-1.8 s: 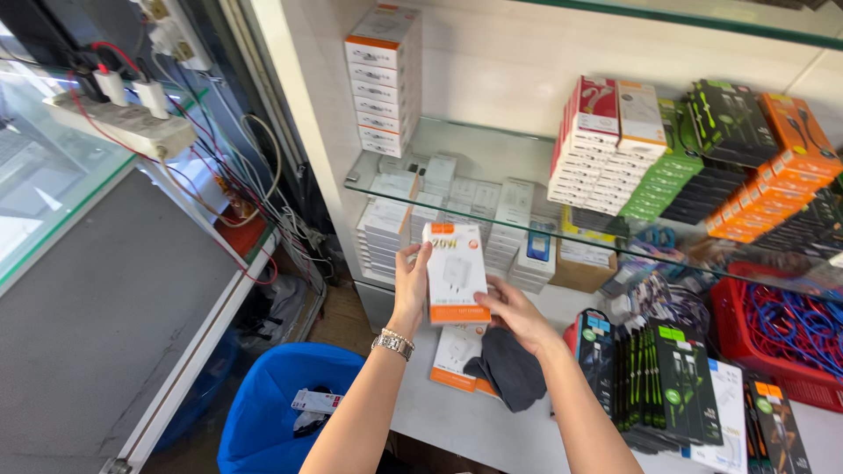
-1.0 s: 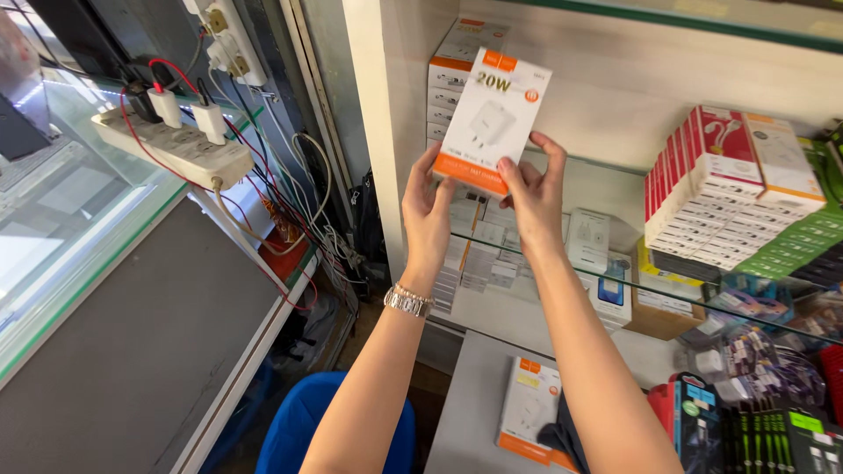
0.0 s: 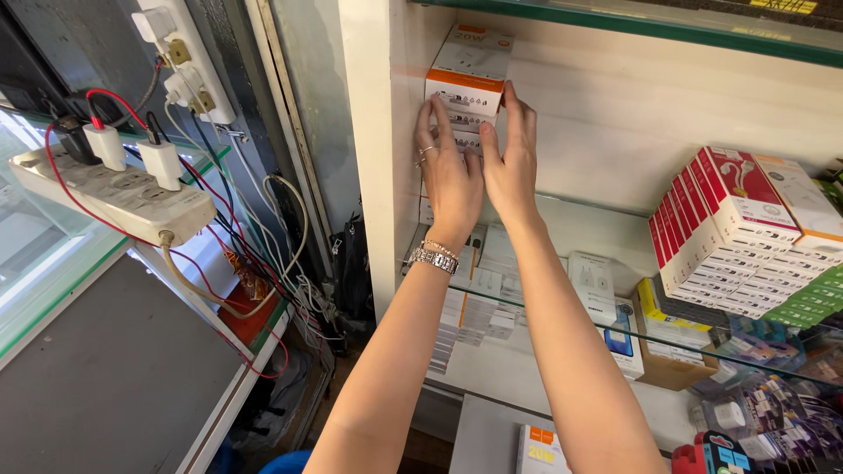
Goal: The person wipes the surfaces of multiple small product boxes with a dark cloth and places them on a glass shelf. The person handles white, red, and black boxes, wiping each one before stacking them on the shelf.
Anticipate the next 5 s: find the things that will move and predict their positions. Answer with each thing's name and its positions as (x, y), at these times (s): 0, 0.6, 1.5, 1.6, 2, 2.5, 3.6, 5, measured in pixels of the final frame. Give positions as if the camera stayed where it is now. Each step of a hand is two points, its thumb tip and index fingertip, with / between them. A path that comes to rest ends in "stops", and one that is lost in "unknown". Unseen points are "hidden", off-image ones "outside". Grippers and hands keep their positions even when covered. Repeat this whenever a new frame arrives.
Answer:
white and orange 20W charger box: (469, 68) (484, 79) stops
dark gray cloth: outside outside outside outside outside outside (694, 421) outside
left hand: (466, 153)/(431, 97) (483, 187)/(468, 132) (616, 423)/(603, 389) (613, 447)/(593, 415) outside outside outside (604, 423)/(594, 402)
right hand: (484, 125)/(508, 84) (495, 171)/(518, 126) outside/(630, 446) outside outside outside (777, 470)/(764, 445) outside

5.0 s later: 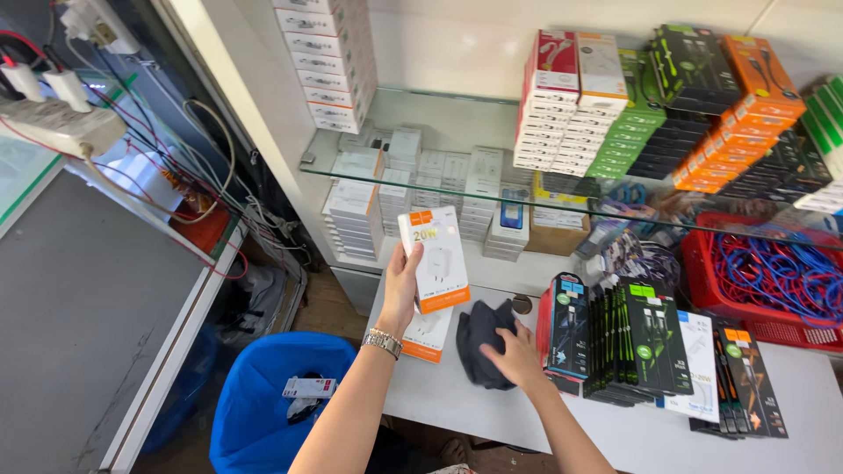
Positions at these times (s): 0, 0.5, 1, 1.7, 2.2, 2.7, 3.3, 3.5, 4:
white and orange 20W charger box: (435, 259) (356, 173) (306, 83) (307, 86) (309, 88) (305, 105) (318, 91) stops
left hand: (419, 245)/(423, 238) (355, 184)/(341, 165) (335, 141)/(313, 123) (338, 137)/(303, 110) (340, 130)/(307, 105) (322, 127)/(301, 121) (338, 138)/(302, 102) (340, 141)/(312, 103) (346, 154)/(321, 123)
right hand: (482, 347)/(498, 322) (399, 206)/(401, 183) (342, 126)/(359, 108) (340, 130)/(356, 112) (338, 132)/(352, 120) (343, 144)/(344, 123) (344, 126)/(354, 113) (344, 131)/(358, 115) (350, 144)/(365, 125)

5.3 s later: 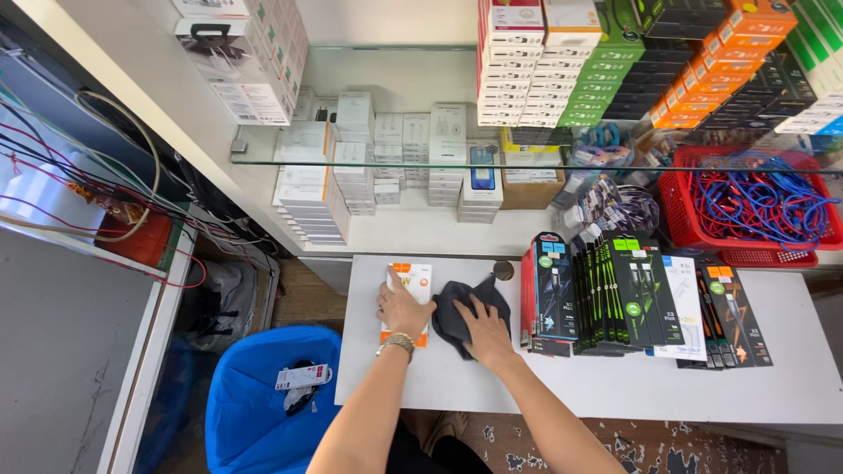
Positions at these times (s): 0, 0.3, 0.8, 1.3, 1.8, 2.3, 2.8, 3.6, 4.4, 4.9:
white and orange 20W charger box: (406, 304) (430, 304) (434, 255) (447, 238) (456, 266) (452, 269) (397, 278) (215, 87) stops
dark gray cloth: (469, 316) (460, 260) (462, 258) (480, 232) (483, 218) (498, 222) (458, 280) (446, 322) stops
left hand: (435, 306)/(388, 268) (434, 289)/(422, 259) (433, 241)/(431, 220) (464, 224)/(417, 199) (463, 275)/(460, 240) (458, 276)/(450, 248) (372, 250)/(384, 247) (237, 131)/(188, 102) (257, 137)/(202, 98) (241, 128)/(197, 72)
right hand: (463, 347)/(457, 301) (461, 261)/(472, 242) (456, 249)/(461, 228) (478, 230)/(478, 210) (497, 213)/(501, 194) (494, 208)/(498, 192) (451, 276)/(464, 265) (254, 109)/(259, 80) (261, 123)/(282, 95) (271, 127)/(283, 113)

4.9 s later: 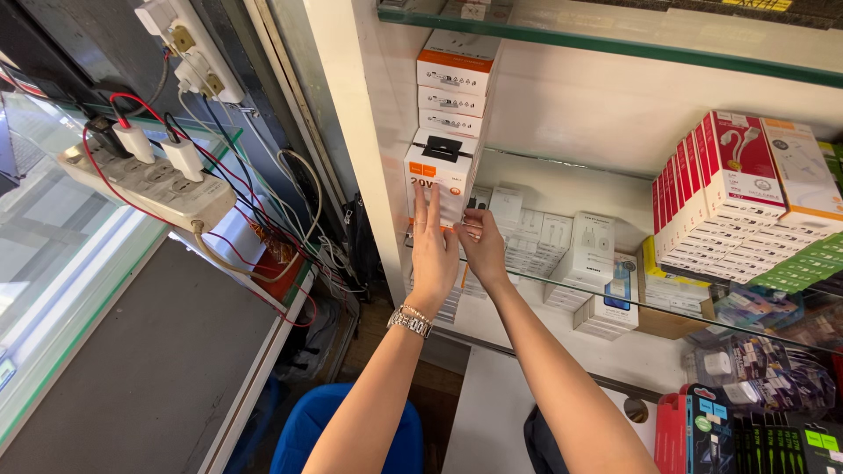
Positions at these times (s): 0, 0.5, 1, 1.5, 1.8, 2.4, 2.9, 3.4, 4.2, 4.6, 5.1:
dark gray cloth: (544, 441) (544, 441) (544, 441) (544, 441) (544, 441) (573, 405) (674, 449) (663, 446) (674, 403) (684, 382) (605, 370)
black and blue cable box: (710, 432) (710, 432) (710, 432) (710, 432) (710, 432) (710, 432) (696, 434) (697, 427) (696, 442) (711, 450) (679, 390)
left hand: (446, 230)/(432, 182) (458, 233)/(451, 184) (469, 265)/(456, 219) (522, 294)/(512, 268) (561, 353)/(557, 332) (617, 393)/(601, 383) (695, 434)/(669, 422) (701, 441)/(688, 434) (700, 428)/(701, 441) (728, 463)/(692, 440) (684, 415)/(656, 403)
right hand: (455, 225)/(466, 212) (454, 228)/(469, 213) (465, 233)/(479, 217) (531, 286)/(526, 279) (553, 453)/(563, 394) (620, 434)/(642, 406) outside/(792, 472) outside/(749, 454) (791, 457)/(796, 437) (821, 434)/(794, 408) (688, 406)/(681, 389)

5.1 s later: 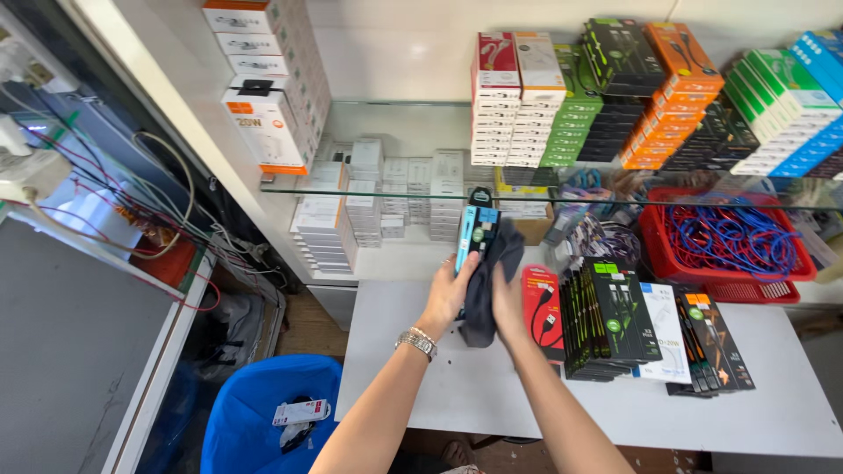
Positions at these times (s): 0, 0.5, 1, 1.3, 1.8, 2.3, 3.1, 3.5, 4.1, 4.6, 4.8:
dark gray cloth: (490, 283) (456, 350) stops
black and blue cable box: (476, 244) (395, 259) (356, 177) (340, 142) (333, 118) (333, 125) stops
left hand: (473, 256)/(468, 262) (384, 250)/(379, 247) (344, 207)/(330, 186) (341, 197)/(332, 171) (341, 172)/(329, 145) (330, 171)/(322, 147) (294, 179)/(274, 150) (291, 173)/(263, 132) (330, 188)/(302, 147) (376, 207)/(354, 167) (379, 208)/(360, 170)
right hand: (498, 262)/(502, 257) (446, 287)/(444, 281) (369, 192)/(381, 173) (349, 178)/(356, 155) (348, 149)/(349, 129) (341, 149)/(345, 130) (305, 174)/(310, 156) (309, 170)/(310, 153) (343, 181)/(341, 171) (378, 197)/(374, 191) (379, 197)/(374, 194)

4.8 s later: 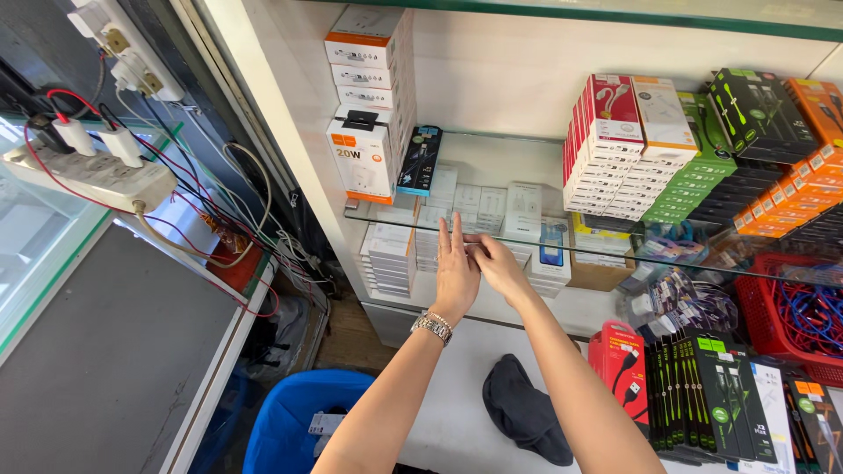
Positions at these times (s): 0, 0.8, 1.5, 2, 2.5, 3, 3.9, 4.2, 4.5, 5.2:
dark gray cloth: (524, 408) (524, 408) (524, 408) (524, 408) (547, 313) (583, 324) (530, 359) (524, 400) stops
red cable box: (623, 373) (617, 364) (614, 367) (558, 313) (506, 317) (519, 317) (484, 310) (486, 326) (466, 269) (417, 174)
left hand: (471, 258)/(456, 217) (586, 352)/(582, 333) (618, 372)/(615, 356) (560, 331)/(559, 314) (504, 337)/(501, 318) (521, 336)/(520, 312) (493, 318)/(490, 306) (487, 330)/(478, 313) (449, 294)/(439, 274) (398, 210)/(390, 198)
right hand: (474, 248)/(466, 241) (606, 370)/(631, 346) (630, 389)/(659, 376) (539, 382)/(559, 350) (562, 328)/(576, 308) (592, 324)/(601, 307) (555, 388)/(566, 357) (533, 360)/(527, 346) (485, 320)/(481, 302) (422, 214)/(434, 189)

